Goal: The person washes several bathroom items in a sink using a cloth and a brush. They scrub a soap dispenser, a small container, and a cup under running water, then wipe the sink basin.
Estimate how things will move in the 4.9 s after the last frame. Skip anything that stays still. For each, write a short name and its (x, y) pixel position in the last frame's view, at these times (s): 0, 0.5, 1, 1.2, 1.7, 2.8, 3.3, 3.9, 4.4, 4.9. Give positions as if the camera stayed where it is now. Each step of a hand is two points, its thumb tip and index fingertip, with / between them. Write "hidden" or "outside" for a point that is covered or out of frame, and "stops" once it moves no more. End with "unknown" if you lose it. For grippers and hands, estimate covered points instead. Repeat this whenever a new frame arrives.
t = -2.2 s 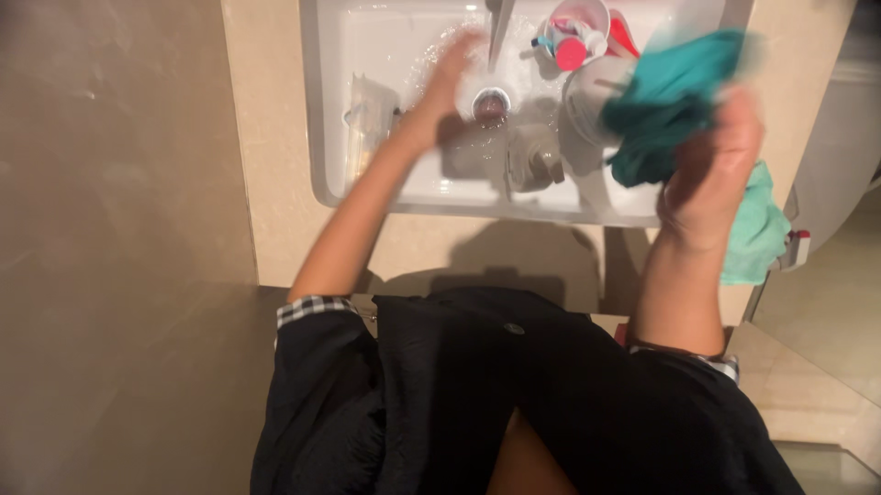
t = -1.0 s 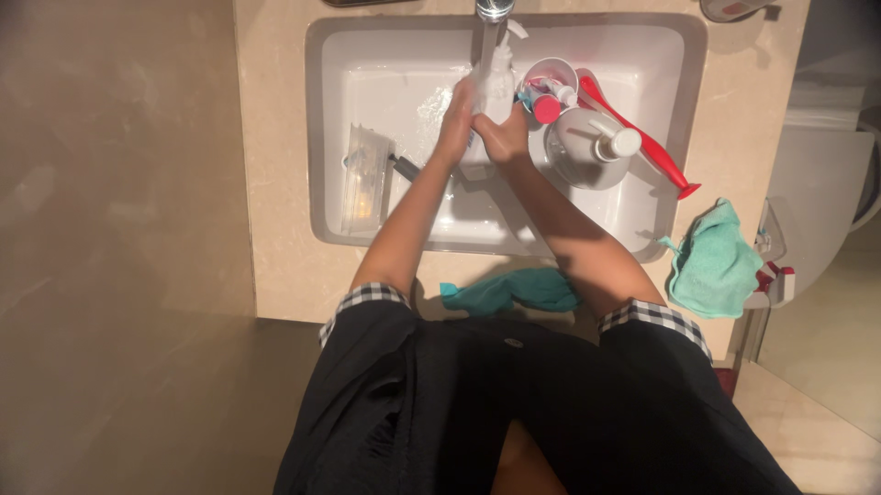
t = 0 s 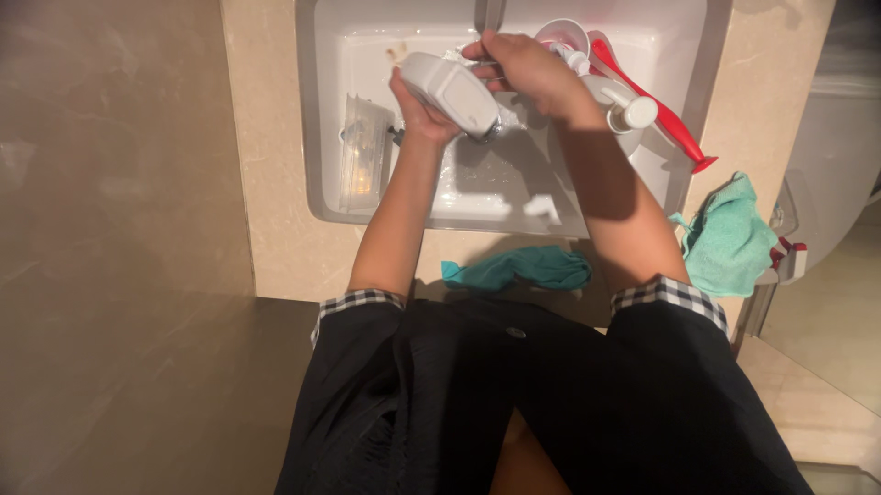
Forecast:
small white pump bottle: (449, 94) (448, 78) (458, 79) (452, 72) (435, 81) (404, 67) (420, 67) (443, 43) (485, 77) (514, 77)
red scrub brush: (652, 106) (652, 106) (648, 106) (666, 90) (528, 130) (496, 163) (508, 160) (537, 163) stops
left hand: (394, 69)/(447, 60) (389, 76)/(433, 57) (397, 67)/(434, 55) (403, 67)/(436, 56) (409, 67)/(412, 73) (390, 51)/(356, 57) (426, 51)/(374, 49) (463, 52)/(435, 31) (460, 62)/(473, 37) (488, 17)/(505, 34)
right hand: (485, 40)/(468, 60) (483, 84)/(489, 59) (669, 111)/(664, 90) (676, 118)/(673, 82) (544, 166)/(540, 130) (499, 129)/(481, 127) (495, 153)/(484, 125) (429, 66)/(468, 2) (472, 86)/(490, 48) (503, 93)/(530, 45)

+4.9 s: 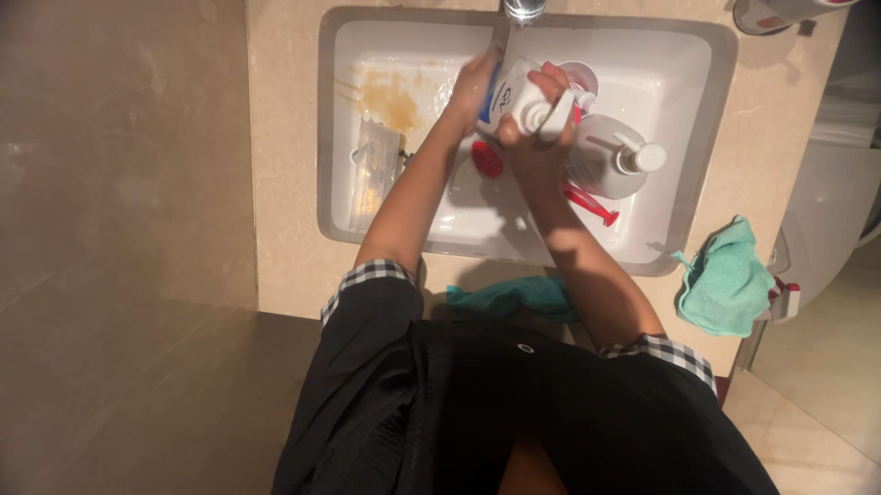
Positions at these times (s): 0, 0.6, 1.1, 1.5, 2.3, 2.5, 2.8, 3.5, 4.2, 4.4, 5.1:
dark teal cloth: (516, 297) (516, 297) (516, 297) (516, 297) (516, 297) (516, 297) (516, 297) (490, 288) (438, 113) (448, 121) (409, 170)
small white pump bottle: (518, 102) (507, 80) (486, 72) (469, 91) (444, 88) (444, 83) (428, 84) (417, 120) (389, 133) (376, 123) (309, 11)
left hand: (494, 49)/(510, 65) (500, 50)/(508, 38) (492, 85)/(492, 37) (481, 107)/(466, 46) (471, 119)/(425, 48) (471, 119)/(425, 47) (460, 107)/(395, 51) (447, 142)/(383, 85) (425, 176)/(363, 100) (415, 160)/(341, 89) unknown
right hand: (507, 118)/(533, 75) (501, 74)/(515, 46) (506, 42)/(500, 53) (462, 96)/(481, 50) (477, 63)/(460, 67) (486, 56)/(476, 77) (478, 95)/(478, 110) (518, 292)/(497, 269) (443, 87)/(426, 82) (421, 106)/(414, 92) (404, 148)/(413, 164)

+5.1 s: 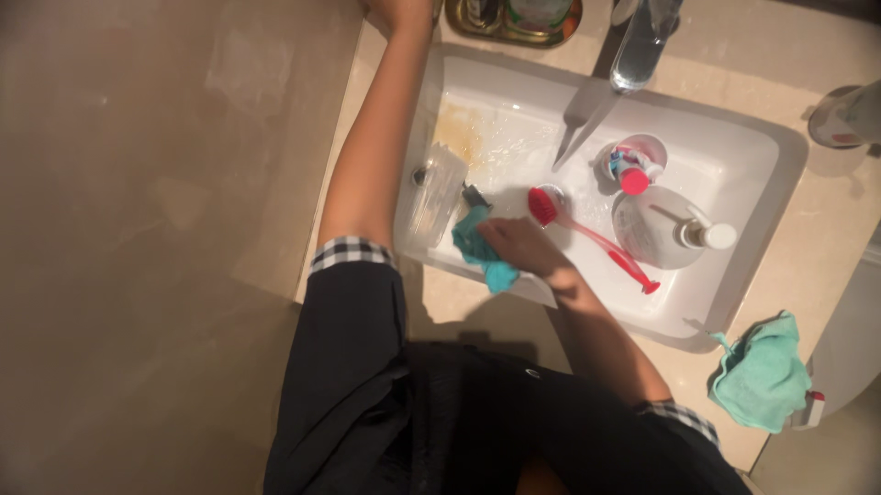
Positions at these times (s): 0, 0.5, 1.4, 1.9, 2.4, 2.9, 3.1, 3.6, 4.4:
dark teal cloth: (482, 247) (518, 268) (732, 267) (860, 269) (841, 290) stops
small white pump bottle: (434, 90) (409, 17) (430, 13) (430, 13) (430, 13) (430, 13) (430, 13) hidden hidden
large white Dove pump bottle: (661, 228) (661, 228) (626, 246) (569, 184) (567, 175) (566, 181) (583, 179) (582, 177) (597, 178)
right hand: (482, 225)/(483, 237) (516, 259)/(520, 259) (703, 269)/(710, 262) (834, 276)/outside (641, 202)/(642, 174) (609, 162)/(599, 150) (600, 183)/(635, 159) (579, 159)/(615, 149) (657, 151)/(639, 153)

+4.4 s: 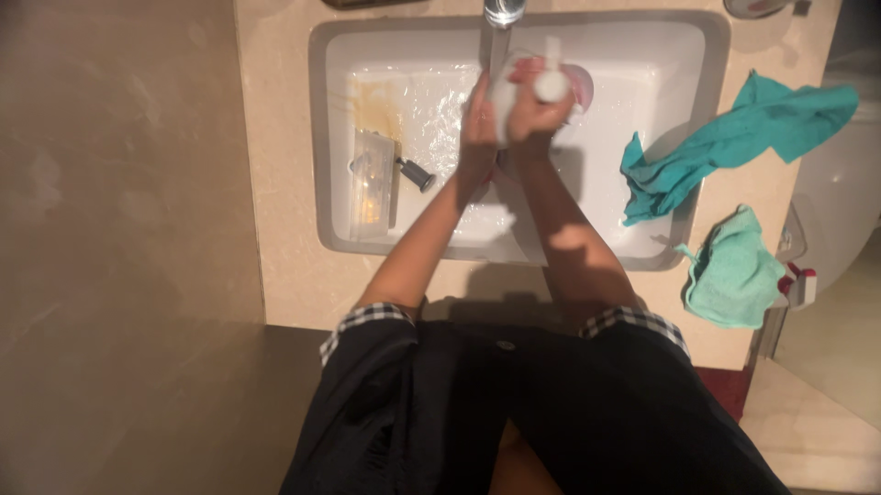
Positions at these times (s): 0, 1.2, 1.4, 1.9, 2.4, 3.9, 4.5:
red scrub brush: (504, 199) (504, 199) (504, 199) (504, 199) (504, 199) (504, 199) (503, 173)
large white Dove pump bottle: (518, 107) (519, 122) (507, 125) (507, 118) (511, 123) (453, 133) (448, 158)
left hand: (484, 101)/(486, 69) (491, 75)/(501, 70) (500, 74)/(521, 71) (494, 62)/(506, 68) (494, 59)/(508, 63) (437, 116)/(467, 121) (427, 167)/(420, 142)
right hand: (537, 61)/(524, 69) (589, 79)/(562, 102) (545, 79)/(528, 85) (542, 116)/(526, 133) (550, 115)/(535, 135) (456, 111)/(449, 94) (493, 104)/(489, 111)

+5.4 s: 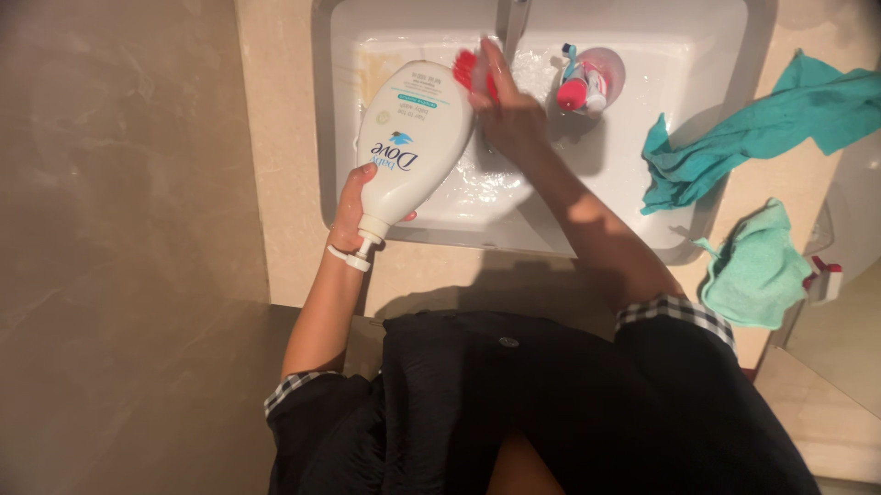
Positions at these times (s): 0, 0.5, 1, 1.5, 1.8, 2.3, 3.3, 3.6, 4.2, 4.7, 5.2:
red scrub brush: (520, 117) (531, 143) (544, 131) (553, 127) (568, 160) (564, 130) (578, 136) (570, 164) (554, 129) (564, 157) (568, 162)
large white Dove pump bottle: (413, 138) (422, 129) (426, 146) (442, 162) (441, 163) (446, 157) (448, 162) (456, 165) (460, 169) (463, 181) (471, 187)
left hand: (373, 166)/(396, 152) (381, 168)/(392, 142) (389, 185)/(391, 138) (402, 194)/(406, 149) (408, 195)/(407, 150) (407, 193)/(407, 146) (431, 206)/(421, 132) (441, 215)/(438, 141) (432, 222)/(450, 155) (428, 230)/(466, 175) (431, 236)/(469, 179)
right hand: (485, 109)/(497, 63) (500, 103)/(503, 73) (501, 102)/(501, 78) (500, 110)/(503, 80) (504, 127)/(506, 97) (509, 106)/(512, 81) (499, 118)/(501, 94) (496, 143)/(498, 120) (477, 121)/(480, 95) (494, 135)/(497, 123) (491, 138)/(488, 133)

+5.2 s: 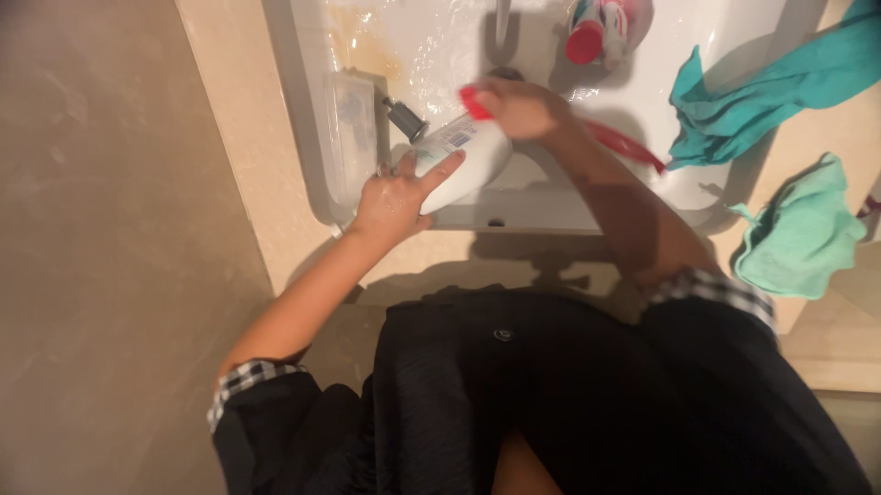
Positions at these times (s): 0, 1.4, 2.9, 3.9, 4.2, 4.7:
red scrub brush: (570, 124) (575, 171) (592, 150) (621, 139) (595, 164) (596, 170)
large white Dove pump bottle: (461, 157) (452, 150) (445, 132) (411, 170) (413, 170) (423, 139)
left hand: (423, 215)/(457, 149) (431, 204)/(446, 125) (430, 180)/(411, 104) (354, 199)/(389, 167) (374, 198)/(399, 168) (386, 154)/(412, 154)
right hand: (479, 94)/(476, 87) (493, 129)/(503, 89) (516, 109)/(515, 91) (562, 147)/(545, 92) (502, 140)/(506, 79) (514, 123)/(519, 83)

